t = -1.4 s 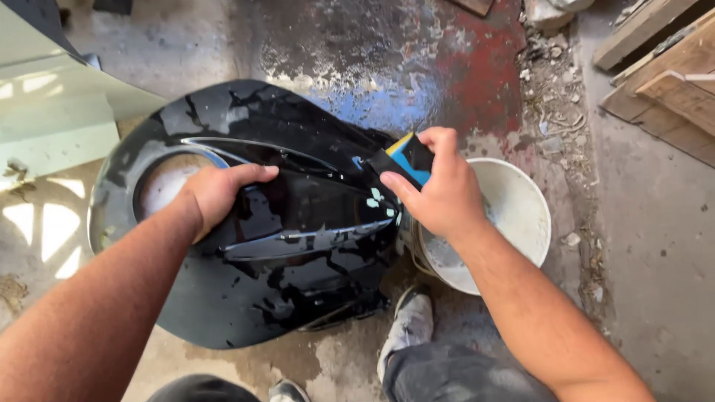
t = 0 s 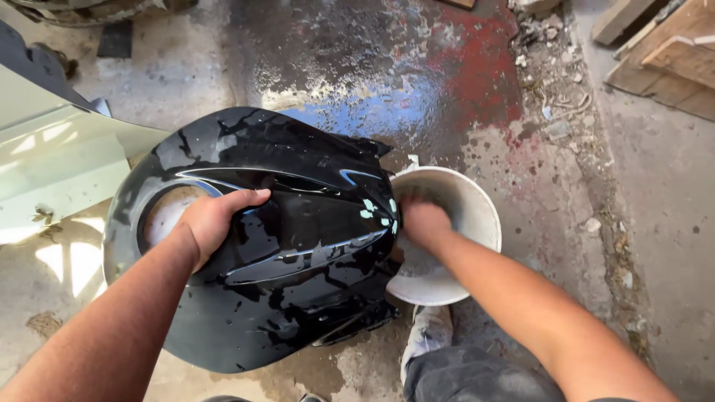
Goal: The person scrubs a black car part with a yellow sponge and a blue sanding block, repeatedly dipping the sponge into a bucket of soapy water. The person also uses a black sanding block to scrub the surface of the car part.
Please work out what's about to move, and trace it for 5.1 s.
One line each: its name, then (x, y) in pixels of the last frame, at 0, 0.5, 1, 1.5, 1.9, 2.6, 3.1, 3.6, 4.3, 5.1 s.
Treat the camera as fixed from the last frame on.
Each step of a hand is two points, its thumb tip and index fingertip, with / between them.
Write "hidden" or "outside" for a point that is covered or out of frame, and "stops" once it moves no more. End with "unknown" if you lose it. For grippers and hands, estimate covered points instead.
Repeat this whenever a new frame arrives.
glossy black tank cover: (257, 238) (249, 238) (249, 237) (248, 237) (241, 232) (247, 234) (247, 237) (243, 239) (244, 237) (244, 231)
blue and yellow sanding block with black sandpaper: hidden (442, 199) (418, 199) (410, 172) (401, 188) (391, 175) (401, 177) (410, 195) (383, 189) (375, 185)
right hand: (406, 216)/(409, 200) (424, 214)/(449, 187) (395, 212)/(429, 189) (385, 193)/(421, 164) (378, 211)/(412, 177) (373, 196)/(400, 157) (376, 197)/(409, 165) (390, 219)/(415, 180) (368, 213)/(370, 161) (361, 204)/(367, 157)

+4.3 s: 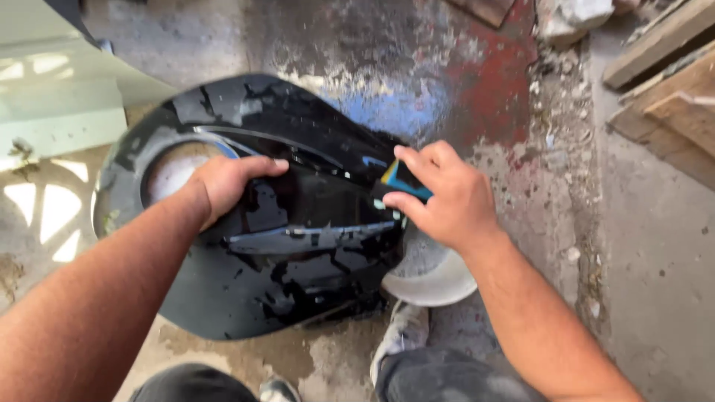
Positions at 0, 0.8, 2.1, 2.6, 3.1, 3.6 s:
blue and yellow sanding block with black sandpaper: (404, 183) (396, 178) (396, 195) (399, 193) (478, 202) hidden
left hand: (293, 171)/(262, 178) (292, 169)/(262, 175) (295, 174)/(267, 178) (293, 175)/(266, 179) (273, 166)/(266, 184) (273, 163)/(266, 184)
right hand: (385, 204)/(396, 153) (378, 194)/(394, 149) (379, 220)/(393, 175) (382, 221)/(397, 174) (462, 215)/(475, 183) (421, 252)/(418, 246)

